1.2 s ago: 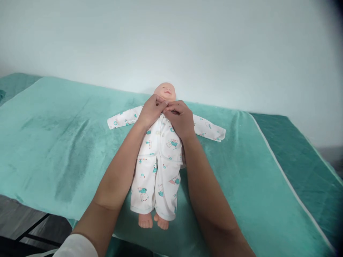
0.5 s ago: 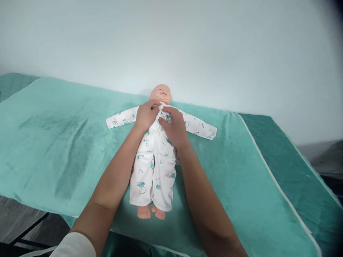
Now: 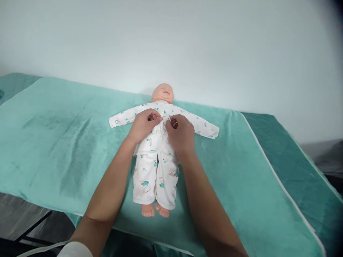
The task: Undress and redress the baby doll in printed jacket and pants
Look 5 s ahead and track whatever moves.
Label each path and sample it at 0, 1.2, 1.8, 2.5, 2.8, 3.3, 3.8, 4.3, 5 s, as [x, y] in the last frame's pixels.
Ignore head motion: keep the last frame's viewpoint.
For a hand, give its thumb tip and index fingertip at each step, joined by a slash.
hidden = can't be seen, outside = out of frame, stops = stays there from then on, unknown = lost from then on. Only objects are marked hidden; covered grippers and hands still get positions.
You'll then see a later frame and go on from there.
left hand: [163, 117]/[161, 118] [164, 116]/[163, 117] [161, 118]/[160, 115] [158, 135]/[158, 134] [160, 134]/[159, 135] [168, 131]/[164, 132] [168, 130]/[162, 132] [166, 133]/[161, 133] [167, 133]/[160, 128]
right hand: [169, 122]/[170, 124] [162, 119]/[166, 117] [159, 125]/[163, 116] [165, 137]/[166, 138] [166, 132]/[168, 136] [169, 128]/[171, 135] [169, 128]/[169, 135] [163, 136]/[165, 132] [160, 139]/[164, 131]

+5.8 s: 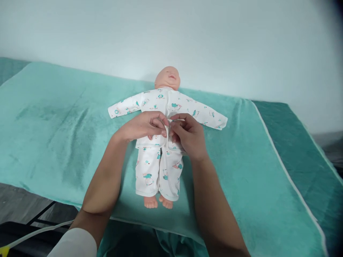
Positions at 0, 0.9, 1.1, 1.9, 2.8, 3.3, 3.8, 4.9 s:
printed baby jacket: [166, 111] [166, 116] [166, 115] [164, 117] stops
printed baby pants: [159, 173] [159, 173] [159, 173] [159, 173] [161, 176] [162, 170] [161, 167] [161, 165]
left hand: [165, 132]/[166, 127] [114, 117]/[109, 104] [110, 116]/[112, 106] [130, 153]/[138, 146] [163, 211]/[161, 196] [170, 204]/[168, 198] [173, 201]/[169, 195] [152, 201]/[151, 192]
right hand: [170, 121]/[172, 120] [219, 125]/[227, 120] [215, 125]/[223, 119] [184, 147]/[185, 146] [184, 208]/[182, 206] [178, 206]/[177, 198] [177, 204]/[178, 202] [180, 213]/[187, 212]

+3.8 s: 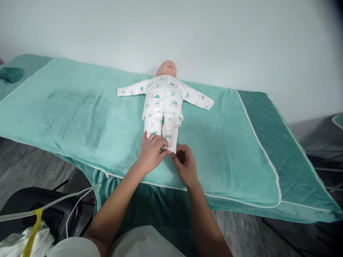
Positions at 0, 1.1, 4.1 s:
crumpled cream garment bundle: [26, 241] [26, 241] [78, 207]
left hand: [170, 151]/[167, 147] [155, 152]/[154, 144] [73, 199]/[77, 193]
right hand: [173, 153]/[174, 152] [175, 159]/[180, 156] [83, 234]/[87, 184]

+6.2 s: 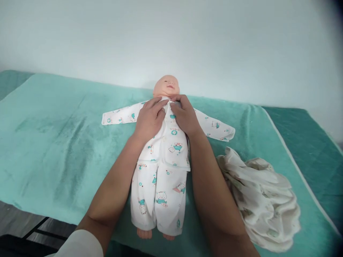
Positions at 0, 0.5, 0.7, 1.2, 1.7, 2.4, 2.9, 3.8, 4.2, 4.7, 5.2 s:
printed baby jacket: [167, 132] [168, 133] [168, 133] [167, 132] [166, 134] [164, 135] [166, 135] [164, 131] [165, 131] [187, 132] [184, 121]
left hand: [161, 109]/[169, 102] [162, 109]/[170, 102] [162, 109]/[170, 103] [164, 110]/[169, 109] [163, 120]/[168, 120] [164, 121]/[166, 121] [164, 123]/[169, 119] [163, 139]/[165, 141] [166, 139]/[160, 139] [118, 123]/[118, 117] [140, 113]/[144, 104]
right hand: [172, 104]/[171, 101] [173, 101]/[175, 102] [174, 101]/[175, 102] [177, 99]/[174, 99] [168, 122]/[169, 120] [167, 121]/[170, 121] [182, 118]/[184, 118] unknown

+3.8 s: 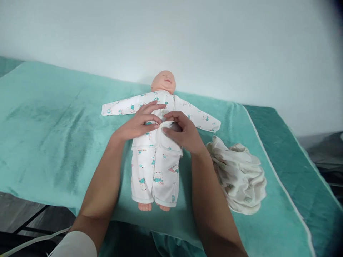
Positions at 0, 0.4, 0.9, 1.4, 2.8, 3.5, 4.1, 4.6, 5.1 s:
printed baby jacket: [162, 121] [165, 121] [182, 124] [175, 113] [126, 121] [132, 123] [131, 128] [133, 127] [193, 124]
baby doll: [159, 134] [159, 134] [159, 134] [159, 134] [160, 131] [169, 130] [164, 131] stops
left hand: [162, 125]/[163, 128] [164, 126]/[158, 126] [117, 113]/[119, 107] [139, 105]/[143, 97] [126, 101]/[129, 104] [122, 106]/[126, 100] [131, 106]/[133, 96] [126, 108]/[128, 97] [183, 110]/[183, 111]

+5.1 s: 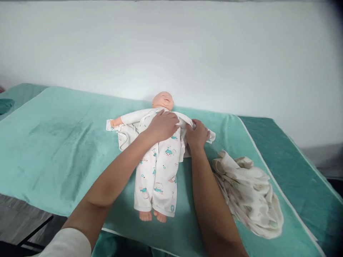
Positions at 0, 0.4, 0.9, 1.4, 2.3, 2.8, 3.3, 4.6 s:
printed baby jacket: [184, 137] [184, 143] [183, 141] [180, 141] [179, 147] stops
printed baby pants: [159, 164] [159, 164] [159, 164] [159, 164] [159, 164] [147, 166] [149, 169] [147, 176]
baby doll: [161, 143] [160, 143] [155, 142] [149, 139] stops
left hand: [176, 124]/[177, 125] [182, 126]/[183, 124] [177, 126]/[180, 126] [167, 112]/[175, 110] [147, 115]/[146, 112] [157, 122]/[151, 124] [156, 126]/[151, 129] [137, 150]/[133, 148]
right hand: [189, 125]/[191, 121] [189, 125]/[190, 122] [191, 126]/[190, 123] [198, 127]/[197, 124] [175, 122]/[177, 116] [155, 135]/[159, 119] [153, 135]/[163, 133] [163, 152]/[170, 157]

